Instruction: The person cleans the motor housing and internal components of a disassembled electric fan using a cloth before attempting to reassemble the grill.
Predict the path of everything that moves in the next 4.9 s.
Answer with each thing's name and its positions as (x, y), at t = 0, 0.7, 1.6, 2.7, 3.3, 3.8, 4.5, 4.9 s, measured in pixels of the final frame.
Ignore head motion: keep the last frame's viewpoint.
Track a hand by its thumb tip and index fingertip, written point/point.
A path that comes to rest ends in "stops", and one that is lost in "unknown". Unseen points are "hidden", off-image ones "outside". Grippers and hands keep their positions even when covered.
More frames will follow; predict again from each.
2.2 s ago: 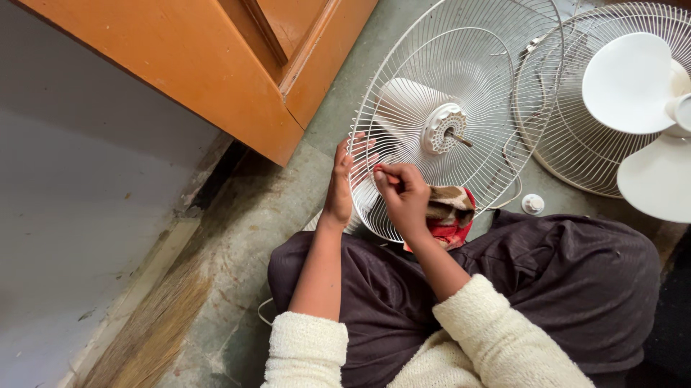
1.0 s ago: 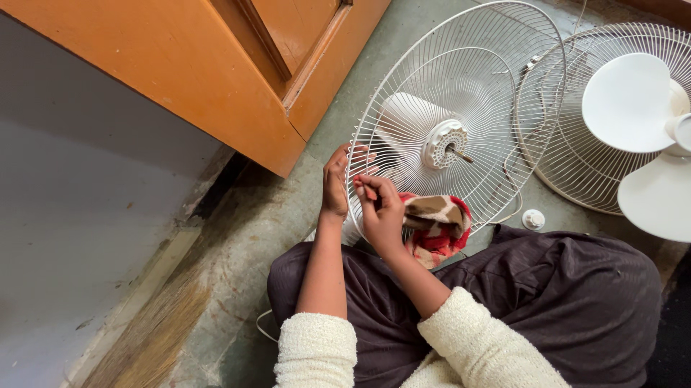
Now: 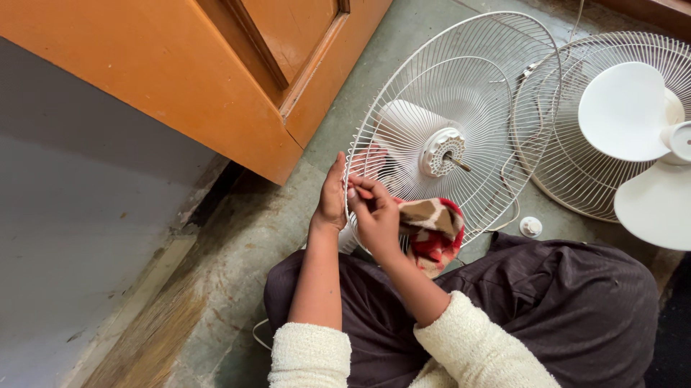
red, brown and cream patterned cloth: (431, 230) (440, 224) (434, 222) (434, 219) (434, 212) (436, 215) (433, 205) (436, 205)
left hand: (336, 154)/(373, 163) (341, 155)/(374, 152) (341, 157)/(367, 156) (347, 173)/(355, 133) (356, 180)/(356, 132) (357, 179)/(361, 134) (358, 180)/(355, 118) (354, 178)/(355, 118)
right hand: (353, 191)/(353, 180) (370, 166)/(370, 158) (357, 163)/(356, 154) (354, 166)/(358, 147) (361, 140)/(365, 124) (372, 140)/(376, 130) (367, 123)/(371, 115) (371, 120)/(373, 118)

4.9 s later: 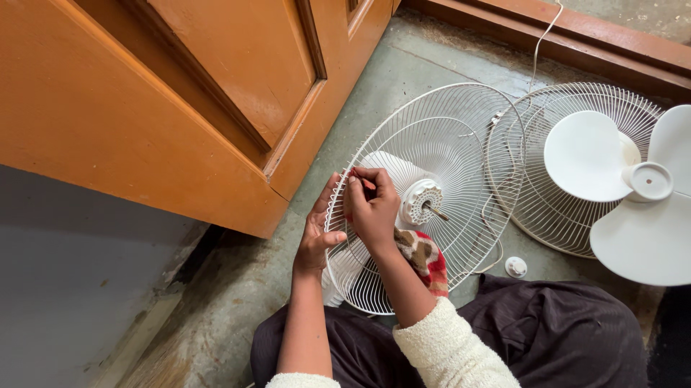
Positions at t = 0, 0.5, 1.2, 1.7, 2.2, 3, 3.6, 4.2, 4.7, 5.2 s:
red, brown and cream patterned cloth: (421, 257) (414, 258) (399, 259) (389, 254) (382, 240) (390, 241) (398, 235) (402, 234) stops
right hand: (353, 178)/(355, 176) (349, 178)/(356, 174) (354, 167)/(360, 165) (356, 163)/(362, 158) (374, 160)/(379, 153) (373, 149)/(381, 141) (379, 146)/(382, 133) (385, 145)/(385, 132) stops

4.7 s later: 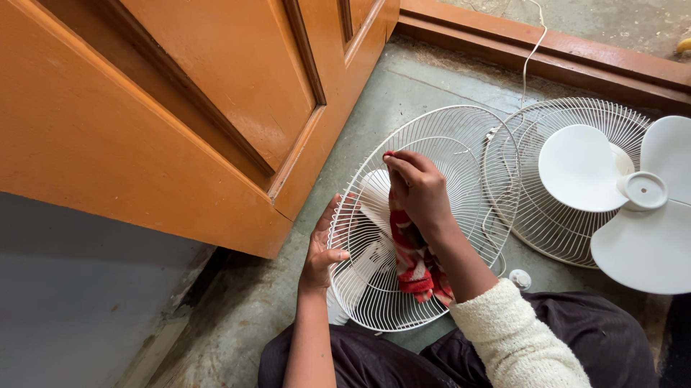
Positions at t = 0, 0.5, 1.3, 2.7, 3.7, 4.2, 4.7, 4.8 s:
red, brown and cream patterned cloth: (410, 248) (412, 243) (416, 241) (424, 224) (426, 228) (427, 224) stops
right hand: (390, 164)/(388, 154) (391, 159)/(390, 151) (402, 161)/(400, 151) (419, 138)/(418, 130) (421, 148)/(419, 140) (427, 137)/(427, 127) (440, 127)/(442, 118) (434, 136)/(435, 125)

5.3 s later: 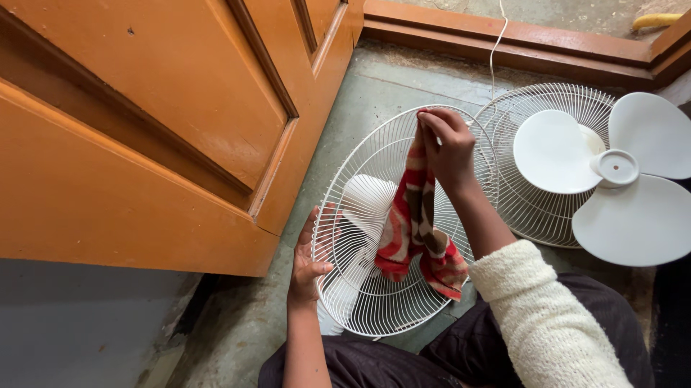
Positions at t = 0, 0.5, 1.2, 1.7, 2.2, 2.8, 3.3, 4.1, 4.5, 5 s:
red, brown and cream patterned cloth: (413, 218) (417, 224) (420, 222) (419, 227) (421, 221) (423, 215) (422, 220) (424, 219) (423, 229) (435, 230)
left hand: (329, 268)/(320, 207) (332, 268)/(321, 208) (331, 269)/(320, 207) (333, 268)/(321, 206) (332, 268)/(322, 205) (333, 268)/(322, 206) (332, 269)/(322, 207) (333, 269)/(321, 207) (334, 269)/(322, 207) (337, 266)/(321, 228)
right hand: (420, 125)/(420, 115) (426, 138)/(423, 127) (435, 136)/(434, 128) (425, 147)/(422, 140) (431, 137)/(429, 130) (442, 128)/(441, 120) (452, 138)/(450, 128) (454, 137)/(455, 125) (445, 155)/(444, 144) (455, 162)/(453, 150)

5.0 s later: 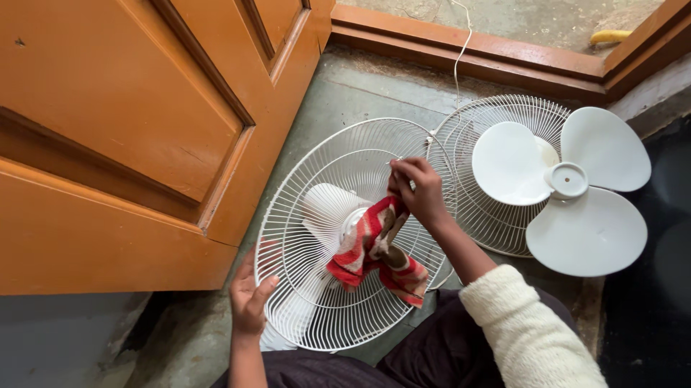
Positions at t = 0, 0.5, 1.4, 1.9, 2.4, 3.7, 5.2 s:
white fan body with rear wire grill: (361, 227) (362, 236) (337, 250) (341, 244) stops
red, brown and cream patterned cloth: (378, 241) (384, 260) (363, 286) (376, 282) (431, 281) (411, 270) (410, 284)
left hand: (274, 279)/(262, 240) (302, 295)/(263, 289) (243, 302)/(218, 284) (339, 282)/(333, 256) (423, 323)/(429, 302) (365, 259)/(366, 245) (366, 263)/(368, 245)
right hand: (398, 175)/(395, 163) (419, 231)/(417, 216) (427, 257)/(425, 248) (417, 250)/(423, 243) (438, 226)/(438, 222) (410, 190)/(412, 181) (419, 206)/(419, 198)

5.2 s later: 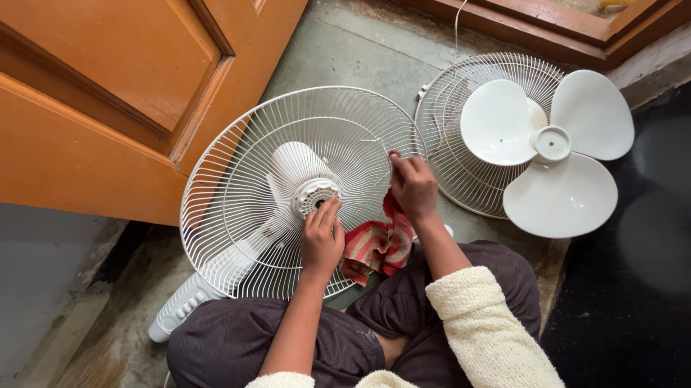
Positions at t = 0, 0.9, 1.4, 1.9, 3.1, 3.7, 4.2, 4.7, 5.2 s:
red, brown and cream patterned cloth: (379, 242) (375, 247) (372, 251) (371, 255) (369, 257) (385, 252) (386, 262) (363, 265) (351, 274)
left hand: (335, 219)/(339, 201) (338, 224)/(335, 200) (339, 228)/(332, 200) (339, 231)/(331, 201) (342, 230)/(326, 200) (378, 266)/(373, 231) (377, 280)/(383, 263) (383, 284)/(388, 267) (392, 288)/(387, 266)
right hand: (396, 164)/(397, 156) (399, 178)/(400, 159) (407, 194)/(411, 164) (408, 204)/(409, 174) (402, 218)/(402, 193) (397, 230)/(402, 204) (396, 237)/(401, 213) (399, 238)/(398, 217) (392, 237)/(387, 224)

